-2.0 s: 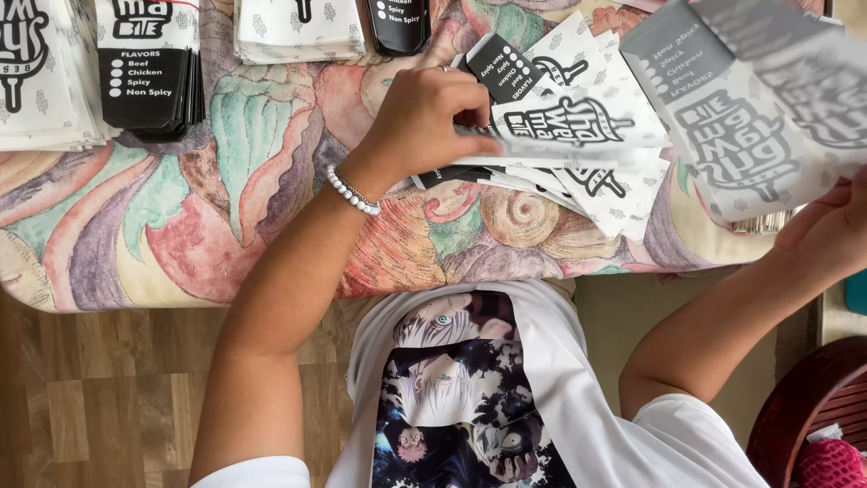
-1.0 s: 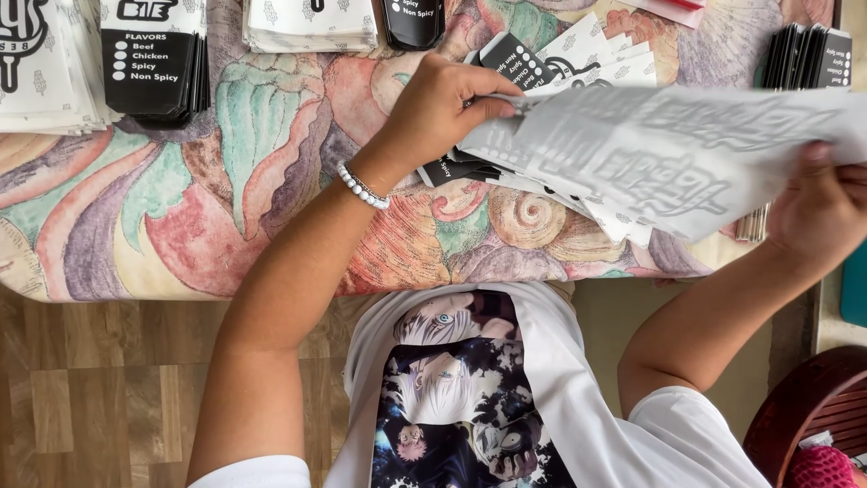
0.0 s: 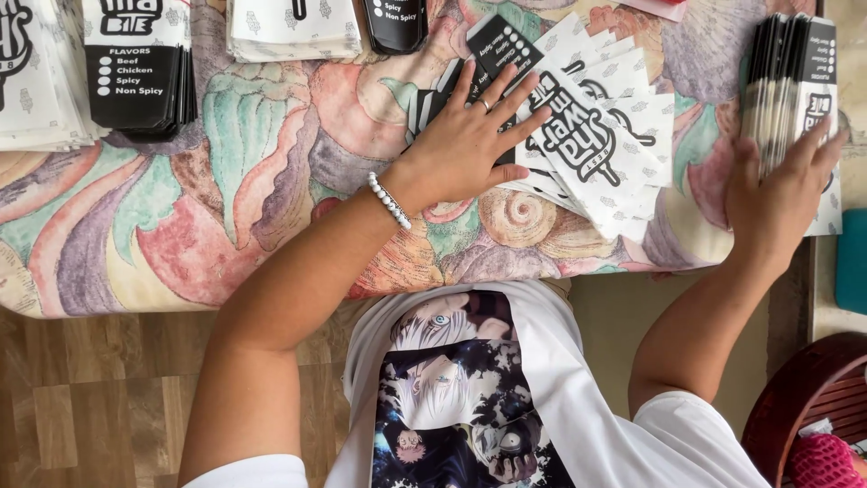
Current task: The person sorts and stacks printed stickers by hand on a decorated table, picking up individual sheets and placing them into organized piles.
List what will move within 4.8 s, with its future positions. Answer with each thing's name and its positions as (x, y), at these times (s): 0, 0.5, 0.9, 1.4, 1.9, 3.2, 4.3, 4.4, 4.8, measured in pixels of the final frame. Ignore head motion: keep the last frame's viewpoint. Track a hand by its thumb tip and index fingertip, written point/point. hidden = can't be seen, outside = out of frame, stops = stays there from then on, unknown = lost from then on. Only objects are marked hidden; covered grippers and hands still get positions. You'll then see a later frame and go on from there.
folded printed shawarma wrapper: hidden (803, 93) (802, 98) (604, 152) (618, 149) (713, 112) (749, 105) (719, 94) (559, 103)
left hand: (530, 174)/(550, 109) (530, 174)/(541, 119) (531, 168)/(536, 113) (531, 141)/(530, 130) (519, 105)/(523, 95) (457, 130)/(499, 127) (492, 86)/(503, 100) (504, 109)/(503, 110) (496, 158)/(482, 142)
right hand: (745, 138)/(833, 117) (787, 180)/(784, 195) (830, 158)/(819, 149) (634, 166)/(670, 157) (710, 142)/(770, 107) (823, 146)/(829, 155) (841, 129)/(842, 112) (811, 120)/(827, 98) (590, 194)/(595, 163)

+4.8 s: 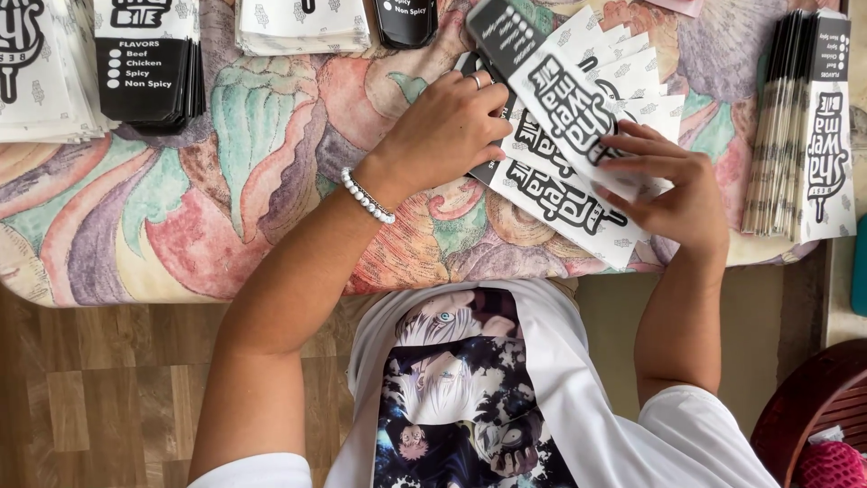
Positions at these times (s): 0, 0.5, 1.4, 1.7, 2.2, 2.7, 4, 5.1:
folded printed shawarma wrapper: hidden hidden (601, 140) (603, 163) (628, 144) (634, 157) (660, 139) hidden
left hand: (501, 157)/(487, 140) (539, 152)/(525, 95) (547, 161)/(545, 61) (531, 118)/(533, 111) (521, 106)/(480, 106) (520, 111)/(490, 103) (524, 133)/(524, 14) (532, 166)/(555, 111)
right hand: (596, 195)/(601, 163) (741, 120)/(765, 100) (637, 176)/(676, 162) (671, 159)/(726, 102) (707, 139)/(723, 124) (725, 136)/(735, 128) (772, 129)/(783, 124) (772, 143)/(864, 120)

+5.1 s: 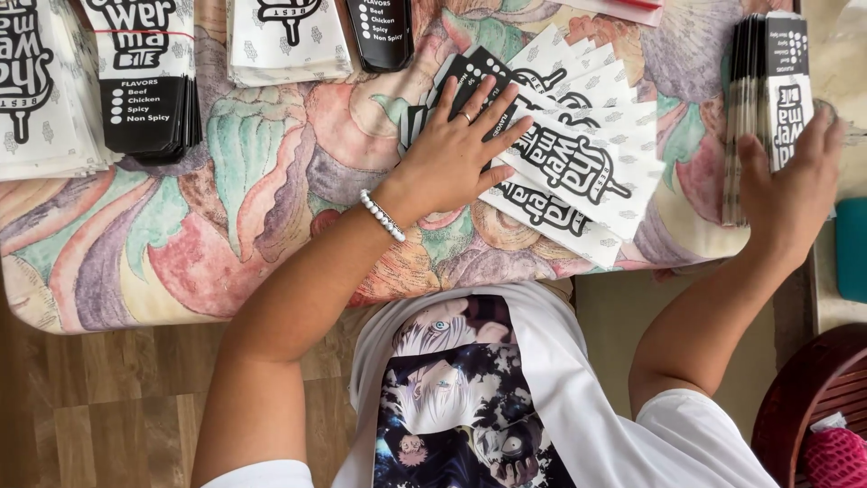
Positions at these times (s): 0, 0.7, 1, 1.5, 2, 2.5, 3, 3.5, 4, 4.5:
folded printed shawarma wrapper: (786, 108) (631, 115) (561, 154) (611, 142) (674, 133) (610, 162) (741, 106) hidden hidden hidden
folded printed shawarma wrapper: hidden hidden hidden hidden hidden hidden hidden hidden (781, 102) (557, 175)
left hand: (515, 171)/(533, 118) (515, 145)/(516, 77) (504, 135)/(514, 119) (497, 112)/(497, 91) (483, 120)/(468, 97) (504, 150)/(507, 81) (454, 136)/(485, 147) (495, 122)/(501, 69) (510, 174)/(533, 140) (512, 158)/(518, 148)
right hand: (745, 136)/(829, 108) (664, 151)/(690, 143) (595, 184)/(626, 140) (705, 126)/(719, 119) (787, 135)/(797, 125) (694, 142)/(702, 153) (839, 146)/(834, 121) (735, 195)/(731, 140) (783, 155)/(777, 192) (598, 192)/(632, 178)

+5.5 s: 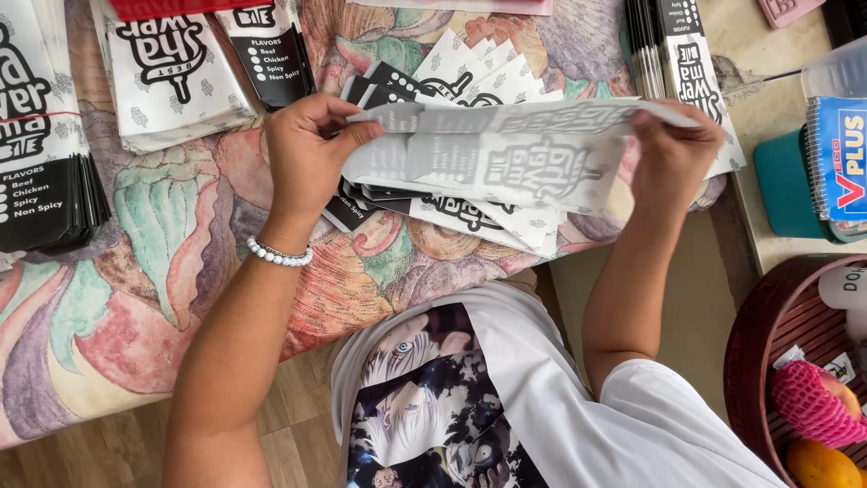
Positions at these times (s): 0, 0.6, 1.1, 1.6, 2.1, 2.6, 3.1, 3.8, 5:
folded printed shawarma wrapper: (501, 152) (532, 144) (562, 102) (489, 155) hidden hidden hidden hidden hidden
folded printed shawarma wrapper: hidden hidden hidden hidden (688, 65) (547, 115) (507, 173) (617, 109) (551, 121)
left hand: (385, 124)/(366, 114) (385, 143)/(362, 57) (382, 118)/(382, 115) (425, 166)/(397, 167) (456, 194)/(459, 129) (437, 164)/(409, 84) (417, 146)/(410, 144) (386, 135)/(381, 120) (386, 150)/(389, 165)
right hand: (631, 111)/(642, 107) (638, 123)/(664, 83) (681, 82)/(688, 76) (555, 201)/(547, 188) (674, 118)/(700, 104) (600, 136)/(625, 128) (582, 150)/(615, 94) (705, 103)/(729, 101) (640, 139)/(627, 111)

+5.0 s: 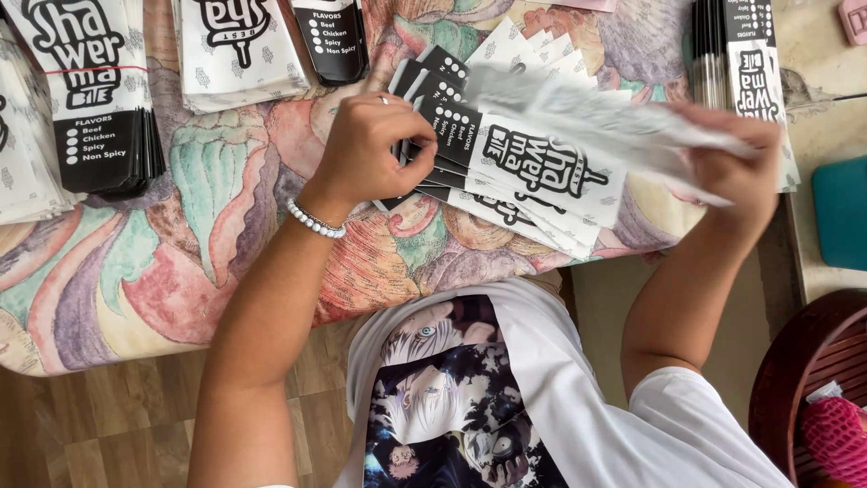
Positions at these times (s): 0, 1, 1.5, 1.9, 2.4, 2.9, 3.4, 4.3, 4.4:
folded printed shawarma wrapper: hidden (692, 74) (536, 168) (564, 161) (645, 151) (589, 156) (669, 107) (607, 204) (579, 171)
left hand: (436, 133)/(437, 149) (479, 135)/(475, 102) (471, 134)/(473, 124) (458, 121)/(452, 100) (456, 124)/(432, 111) (468, 141)/(439, 121) (448, 165)/(453, 114) (413, 142)/(441, 154) (418, 129)/(444, 131)
right hand: (695, 149)/(687, 118) (732, 130)/(743, 130) (641, 184)/(656, 112) (654, 137)/(678, 128) (796, 127)/(816, 129) (686, 127)/(710, 102) (760, 123)/(777, 120) (688, 118)/(700, 115) (691, 111)/(703, 100)

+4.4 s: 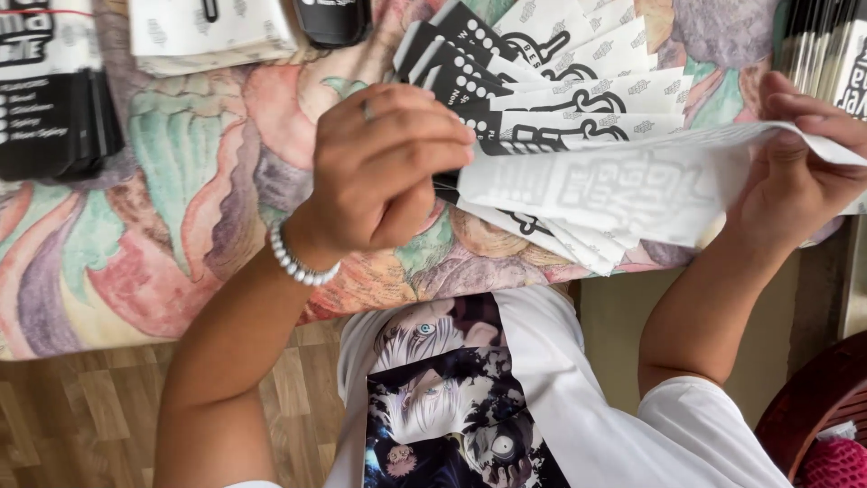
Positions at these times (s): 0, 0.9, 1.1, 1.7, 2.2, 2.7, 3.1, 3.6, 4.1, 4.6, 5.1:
bunch of black-and-white shawarma wrappers: (549, 108) (535, 165) (526, 158) (535, 186) (536, 204) (450, 65) (498, 18) (566, 16) (576, 68) (564, 28) (564, 3)
left hand: (432, 157)/(467, 159) (494, 234)/(507, 69) (486, 224)/(496, 61) (476, 251)/(516, 120) (445, 268)/(533, 184) (569, 226)/(188, 25) (610, 143)/(571, 37) (704, 213)/outside (686, 249)/outside (636, 220)/outside (596, 193)/outside
right hand: (785, 137)/(803, 122) (502, 58)/(468, 32) (504, 83)/(494, 46) (500, 192)/(504, 121) (518, 203)/(515, 164) (571, 147)/(618, 153) (533, 166)/(583, 64) (592, 203)/outside (640, 225)/outside (651, 213)/(653, 33) (694, 95)/outside

